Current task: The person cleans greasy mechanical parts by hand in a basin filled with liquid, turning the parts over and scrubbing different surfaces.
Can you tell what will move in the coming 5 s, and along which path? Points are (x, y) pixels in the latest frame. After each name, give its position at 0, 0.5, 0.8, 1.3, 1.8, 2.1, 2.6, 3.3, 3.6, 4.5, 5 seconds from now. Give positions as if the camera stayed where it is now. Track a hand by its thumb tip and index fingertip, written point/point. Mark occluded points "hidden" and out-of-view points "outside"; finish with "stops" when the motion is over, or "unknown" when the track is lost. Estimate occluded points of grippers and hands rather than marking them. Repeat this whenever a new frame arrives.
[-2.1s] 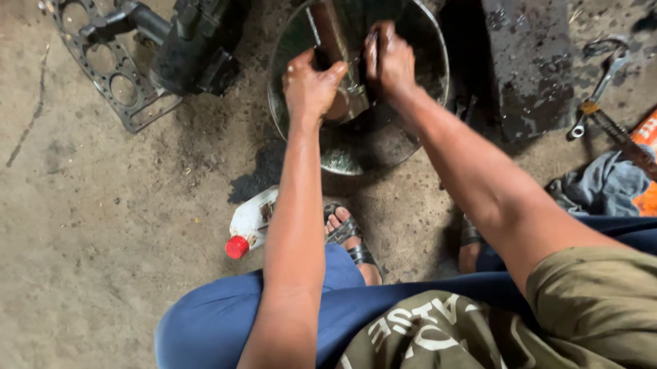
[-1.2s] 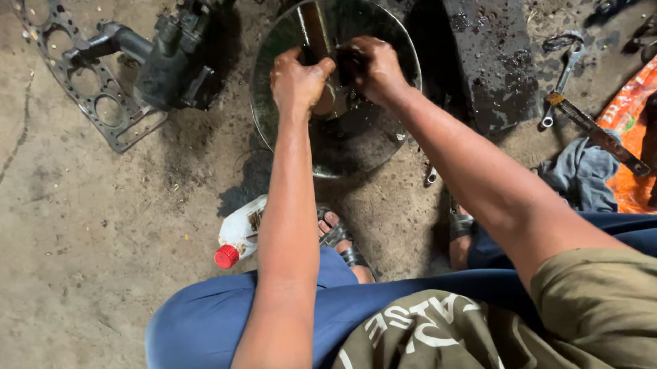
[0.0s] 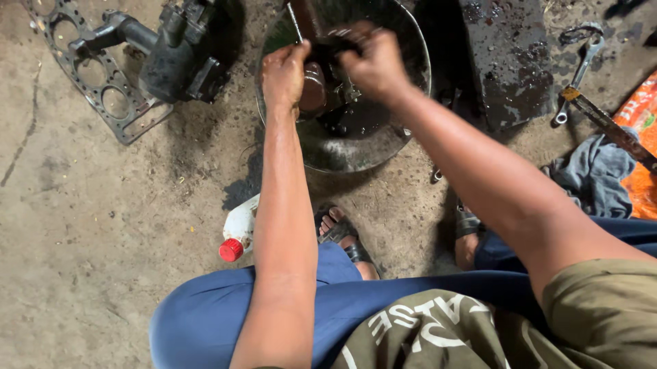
greasy brown metal housing with tube and lever arms: (314, 74) (314, 76) (315, 72) (319, 73) (336, 81) (344, 90) (333, 83) (334, 80) (339, 76) (337, 78) (335, 84)
small dark scrubbing rag: (341, 46) (332, 74) (332, 69) (336, 69) (335, 17) (333, 34) (334, 31) (336, 25) (341, 25) (340, 37) (344, 28)
left hand: (304, 44)/(306, 49) (300, 35)/(297, 68) (301, 33)/(302, 56) (287, 27)/(298, 54) (316, 60)/(312, 35) (314, 37)/(291, 29) (296, 55)/(285, 25) (305, 36)/(303, 44) (314, 41)/(309, 42) (316, 31)/(298, 33) (324, 29)/(323, 44)
right hand: (347, 60)/(350, 35) (350, 88)/(333, 68) (340, 81)/(331, 68) (341, 72)/(345, 68) (325, 48)/(328, 26) (356, 53)/(345, 45) (353, 45)/(346, 40) (342, 37)/(326, 36) (351, 46)/(330, 41) (337, 48)/(336, 26) (350, 50)/(351, 40)

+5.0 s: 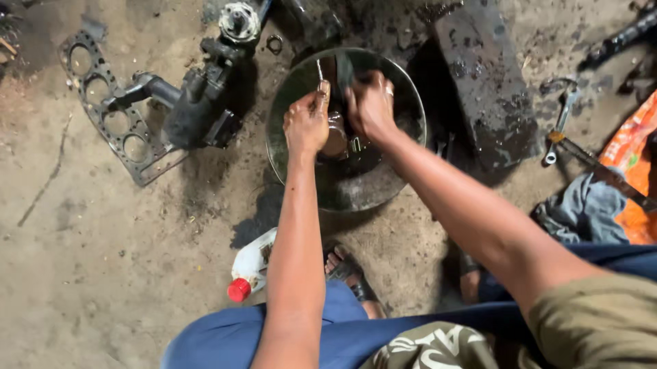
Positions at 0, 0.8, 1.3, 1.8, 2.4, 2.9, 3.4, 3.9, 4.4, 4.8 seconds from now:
greasy brown metal housing with tube and lever arms: (337, 123) (337, 114) (335, 116) (328, 120) (330, 134) (332, 140) (333, 137) (349, 133) (356, 128) (349, 128)
small dark scrubbing rag: (345, 74) (357, 96) (378, 81) (378, 122) (380, 111) (379, 111) (387, 83) (379, 102) (391, 121) (372, 82)
left hand: (327, 76)/(326, 88) (330, 80)/(324, 84) (312, 95)/(308, 104) (308, 108)/(311, 112) (319, 115)/(313, 116) (319, 106)/(305, 113) (316, 129)/(305, 125) (313, 150)/(312, 143) (316, 143)/(316, 136) (310, 144)/(315, 140)
right hand: (350, 92)/(352, 84) (357, 108)/(361, 92) (381, 78)/(384, 70) (393, 139)/(380, 116) (388, 127)/(375, 108) (396, 118)/(388, 117) (394, 99)/(403, 93) (381, 110)/(374, 97) (401, 139)/(387, 127) (387, 87)/(369, 68)

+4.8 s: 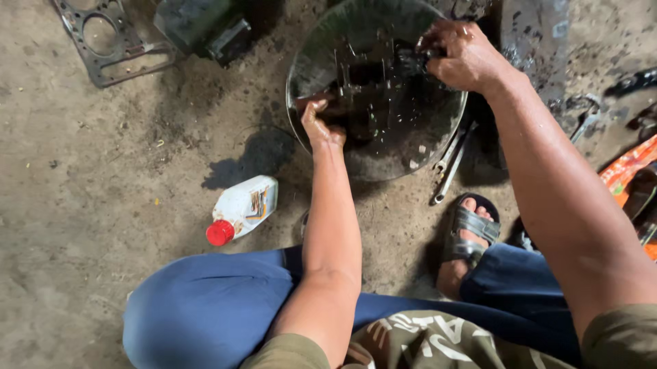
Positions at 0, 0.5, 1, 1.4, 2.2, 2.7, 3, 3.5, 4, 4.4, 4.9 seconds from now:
greasy brown metal housing with tube and lever arms: (361, 97) (361, 101) (377, 99) (388, 97) (397, 94) (401, 93) (403, 91) (405, 90) (409, 91) (404, 88) (405, 86)
small dark scrubbing rag: (419, 53) (363, 73) (396, 77) (445, 66) (426, 107) (440, 66) (433, 81) (428, 75) (437, 73) stops
left hand: (316, 101)/(322, 98) (330, 100)/(332, 94) (352, 89)/(348, 79) (360, 85)/(358, 76) (367, 83)/(366, 71) (367, 81)/(359, 72) (374, 82)/(353, 72) (384, 83)/(373, 70) (382, 86)/(373, 71) (380, 83)/(373, 70) (382, 76)/(372, 65)
right hand: (434, 64)/(421, 38) (391, 82)/(376, 78) (406, 93)/(414, 91) (464, 67)/(456, 68) (424, 125)/(412, 117) (446, 82)/(446, 58) (441, 97)/(428, 64) (447, 96)/(432, 80) (442, 96)/(438, 75) (439, 103)/(427, 82) (439, 105)/(421, 79)

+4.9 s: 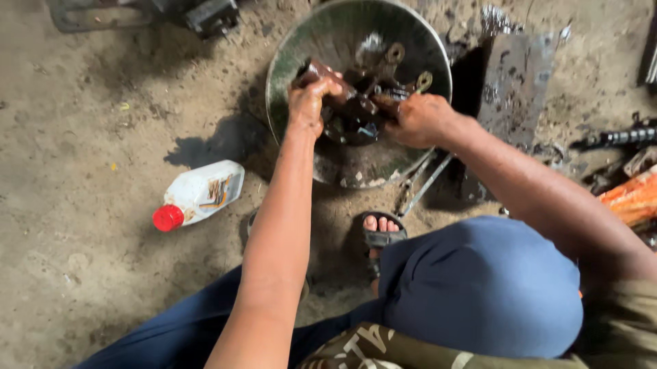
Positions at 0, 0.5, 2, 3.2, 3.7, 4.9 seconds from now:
greasy brown metal housing with tube and lever arms: (357, 100) (358, 106) (356, 105) (352, 106) (354, 94) (354, 84)
small dark scrubbing rag: (390, 97) (393, 106) (401, 64) (406, 80) (406, 73) (396, 90)
left hand: (336, 84)/(329, 70) (336, 88)/(331, 73) (346, 90)/(344, 80) (342, 91)/(332, 81) (347, 128)/(330, 86) (353, 68)/(314, 38)
right hand: (385, 127)/(373, 97) (388, 126)/(394, 102) (417, 67)/(400, 61) (387, 70)/(405, 76) (399, 75)/(402, 70) (399, 75)/(394, 73)

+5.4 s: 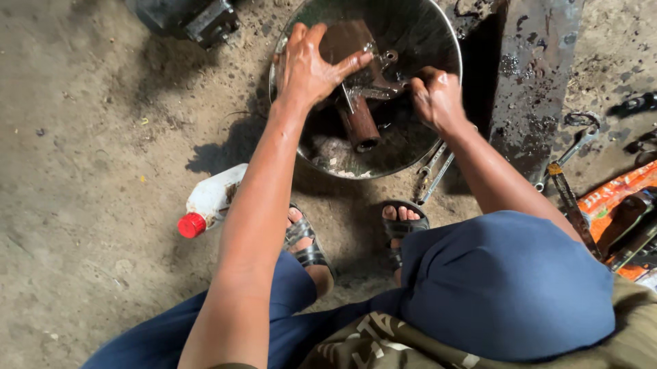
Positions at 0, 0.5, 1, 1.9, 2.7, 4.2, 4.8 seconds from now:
small dark scrubbing rag: (413, 90) (399, 107) (398, 129) (350, 45) (358, 39) (376, 64) (360, 76)
left hand: (364, 63)/(316, 27) (351, 48)/(311, 28) (353, 43)/(326, 23) (328, 31)/(328, 28) (325, 30)/(327, 28) stops
right hand: (414, 84)/(423, 77) (400, 134)/(394, 103) (402, 138)/(392, 129) (363, 77)/(353, 55) (365, 84)/(347, 73) (377, 94)/(361, 87) (363, 91)/(347, 78)

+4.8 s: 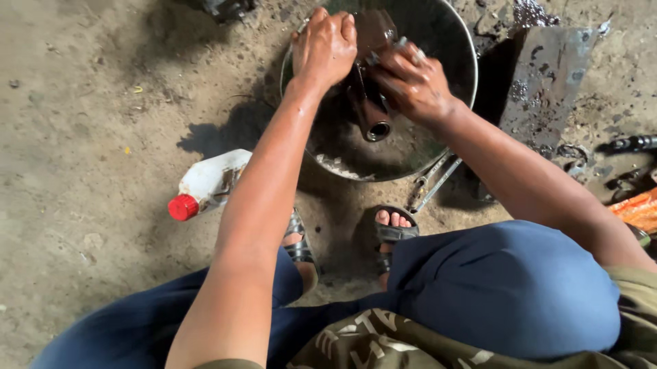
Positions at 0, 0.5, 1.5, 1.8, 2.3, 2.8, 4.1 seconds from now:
small dark scrubbing rag: (384, 70) (382, 78) (397, 107) (396, 104) (363, 66) (361, 62) (376, 81)
left hand: (349, 18)/(347, 25) (348, 18)/(347, 28) (345, 19)/(342, 35) (343, 18)/(341, 31) (343, 20)/(341, 32) (345, 16)/(342, 22) (341, 28)/(341, 42)
right hand: (384, 86)/(373, 69) (390, 89)/(378, 77) (386, 135)/(383, 110) (393, 124)/(387, 107) (365, 78)/(365, 57) (365, 72)/(365, 53) (389, 100)/(374, 84)

